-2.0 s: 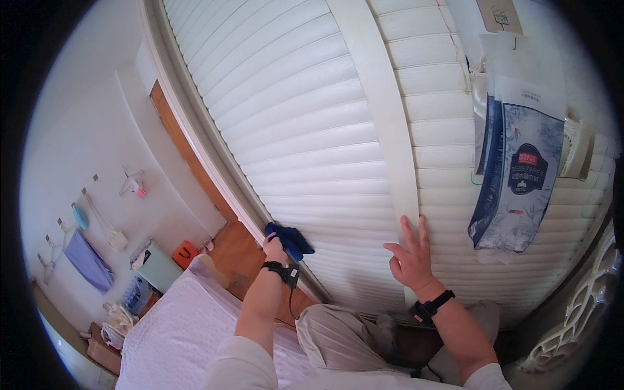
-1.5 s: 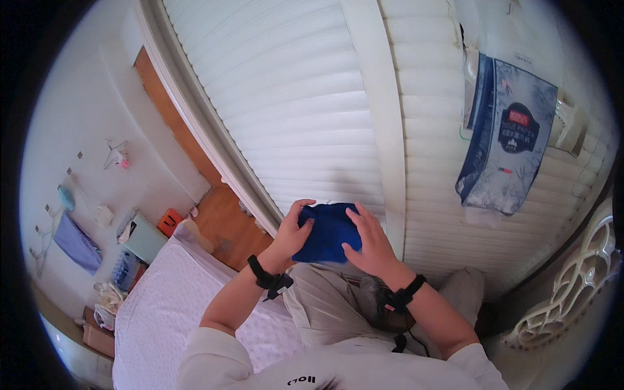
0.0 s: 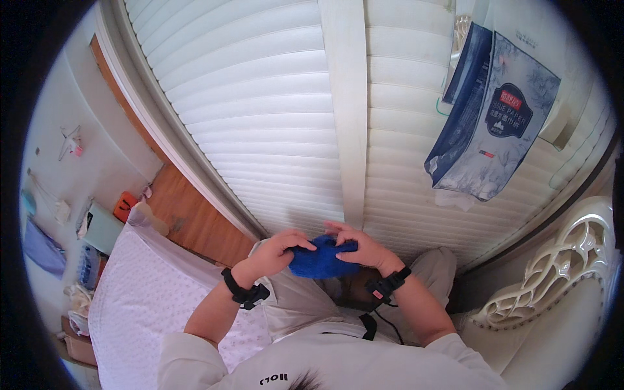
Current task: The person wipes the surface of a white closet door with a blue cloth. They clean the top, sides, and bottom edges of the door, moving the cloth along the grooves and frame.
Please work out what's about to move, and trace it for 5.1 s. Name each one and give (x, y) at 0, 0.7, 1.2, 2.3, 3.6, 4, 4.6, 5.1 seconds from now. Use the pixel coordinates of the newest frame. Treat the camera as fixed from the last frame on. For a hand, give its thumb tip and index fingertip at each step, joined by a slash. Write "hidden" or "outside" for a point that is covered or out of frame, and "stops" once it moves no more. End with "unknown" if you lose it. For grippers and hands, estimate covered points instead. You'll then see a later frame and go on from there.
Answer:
blue cloth: (323, 258) (353, 269) (372, 251) (387, 252) (327, 260) (320, 250) (262, 182) (168, 146)
left hand: (286, 253)/(312, 243) (340, 210)/(342, 170) (334, 211)/(341, 171) (352, 212)/(366, 169) (312, 266)/(307, 257) (310, 256)/(306, 251) (252, 184)/(251, 174) (148, 133)/(146, 129)
right hand: (337, 255)/(339, 246) (349, 244)/(347, 230) (340, 235)/(343, 236) (359, 242)/(358, 236) (342, 257)/(337, 249) (333, 239)/(331, 232) (275, 197)/(274, 185) (202, 146)/(198, 146)

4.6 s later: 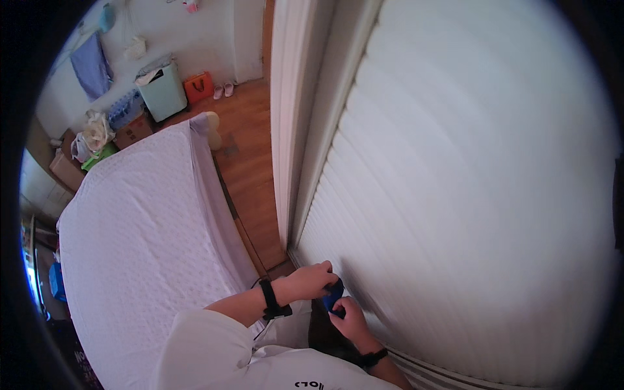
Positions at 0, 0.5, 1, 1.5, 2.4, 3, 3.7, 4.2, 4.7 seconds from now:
blue cloth: (333, 295) (296, 245) (295, 248) (291, 229) (282, 226) (272, 217) (231, 235) (191, 239) (193, 231)
left hand: (327, 292)/(332, 282) (286, 227)/(284, 211) (304, 169)/(283, 130) (285, 158)/(297, 143) (308, 131)/(317, 136) (317, 119)/(317, 127) (240, 187)/(257, 220) (208, 229)/(220, 262) (208, 221)/(207, 237)
right hand: (332, 312)/(338, 306) (321, 261)/(317, 251) (316, 243)/(310, 219) (315, 228)/(311, 200) (303, 239)/(308, 212) (290, 230)/(303, 233) (216, 253)/(232, 261) (161, 244)/(170, 255) (183, 229)/(198, 246)

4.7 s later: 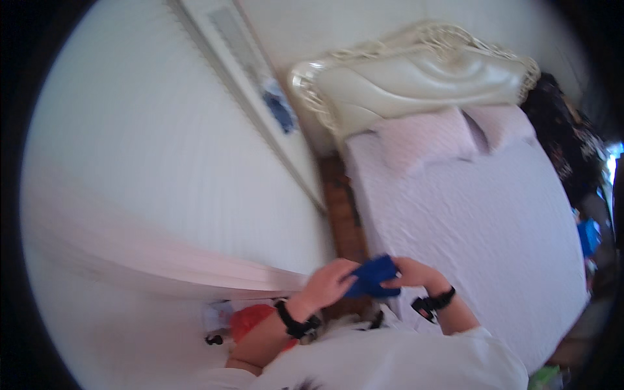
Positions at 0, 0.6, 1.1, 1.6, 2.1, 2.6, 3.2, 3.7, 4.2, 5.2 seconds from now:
blue cloth: (373, 277) (354, 275) (335, 270) (340, 262) (338, 258) (344, 267) (275, 277) hidden hidden hidden
left hand: (354, 277)/(358, 266) (337, 302)/(338, 291) (341, 291)/(327, 256) (325, 275)/(332, 258) (335, 279)/(336, 256) (340, 289)/(338, 269) (257, 298)/(252, 269) unknown
right hand: (385, 283)/(377, 270) (358, 272)/(350, 263) (350, 276)/(335, 264) (370, 270)/(355, 261) (379, 269)/(371, 265) (361, 291)/(342, 270) (351, 277)/(345, 269) (331, 272)/(319, 268) (130, 134)/(85, 119) unknown

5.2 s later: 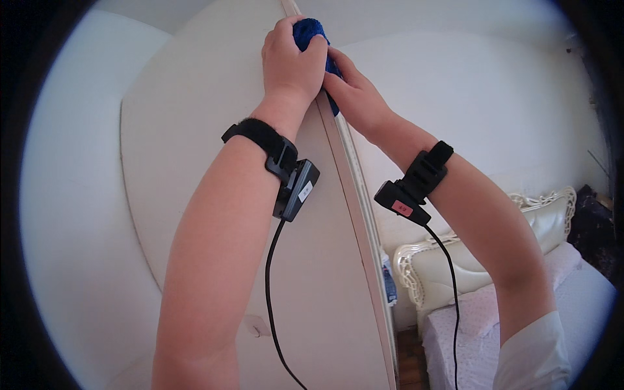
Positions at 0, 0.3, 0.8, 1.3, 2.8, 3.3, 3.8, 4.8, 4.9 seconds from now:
blue cloth: (314, 41) (318, 27) (309, 42) (279, 87) (287, 192) (275, 60) (284, 52) (326, 212) (342, 265)
left hand: (317, 37)/(301, 18) (313, 22)/(299, 8) (285, 17)/(280, 12) (249, 31)/(259, 34) (266, 42)/(260, 48) (280, 45)/(242, 41) (279, 77)/(237, 39) (279, 56)/(252, 39) (278, 58)/(253, 40)
right hand: (320, 70)/(323, 46) (315, 37)/(323, 19) (275, 12)/(270, 15) (279, 98)/(277, 93) (303, 210)/(296, 169) (273, 64)/(269, 53) (263, 34)/(259, 30) (333, 231)/(320, 203) (352, 282)/(336, 257)

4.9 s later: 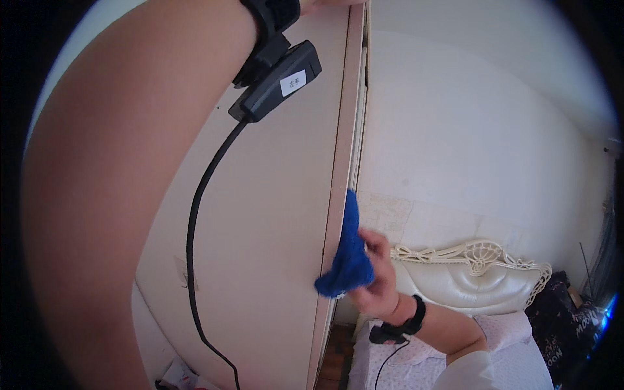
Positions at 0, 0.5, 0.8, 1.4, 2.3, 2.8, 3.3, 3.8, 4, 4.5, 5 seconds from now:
blue cloth: (347, 255) (363, 224) (390, 57) (363, 153) (309, 310) (305, 387) (303, 372) (305, 323) (295, 338) (298, 389) (302, 385)
right hand: (348, 277)/(346, 244) (352, 244)/(354, 210) (382, 77)/(381, 56) outside (314, 339)/(313, 310) outside outside/(305, 375) (289, 366)/(315, 326) (284, 376)/(304, 343) outside outside/(303, 382)

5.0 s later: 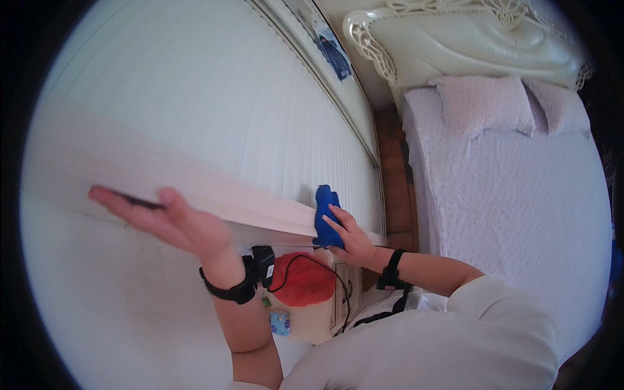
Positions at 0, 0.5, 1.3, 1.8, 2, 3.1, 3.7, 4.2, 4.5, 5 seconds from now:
blue cloth: (328, 217) (206, 160) (210, 167) (178, 180) (166, 190) (268, 213) (289, 209) (228, 191) (167, 170) (223, 196)
left hand: (163, 186)/(98, 190) (214, 228)/(163, 184) (272, 224)/(200, 191) (269, 236)/(171, 236) (158, 203)/(107, 221) (257, 219)/(246, 218) (298, 231)/(282, 220) (228, 219)/(216, 190) (175, 193)/(149, 164) (228, 211)/(209, 190)
right hand: (330, 247)/(324, 216) (215, 192)/(188, 131) (233, 194)/(190, 146) (226, 198)/(174, 190) (188, 179)/(130, 176) (264, 206)/(246, 203) (299, 214)/(289, 204) (244, 193)/(220, 182) (183, 165)/(151, 150) (233, 184)/(208, 170)

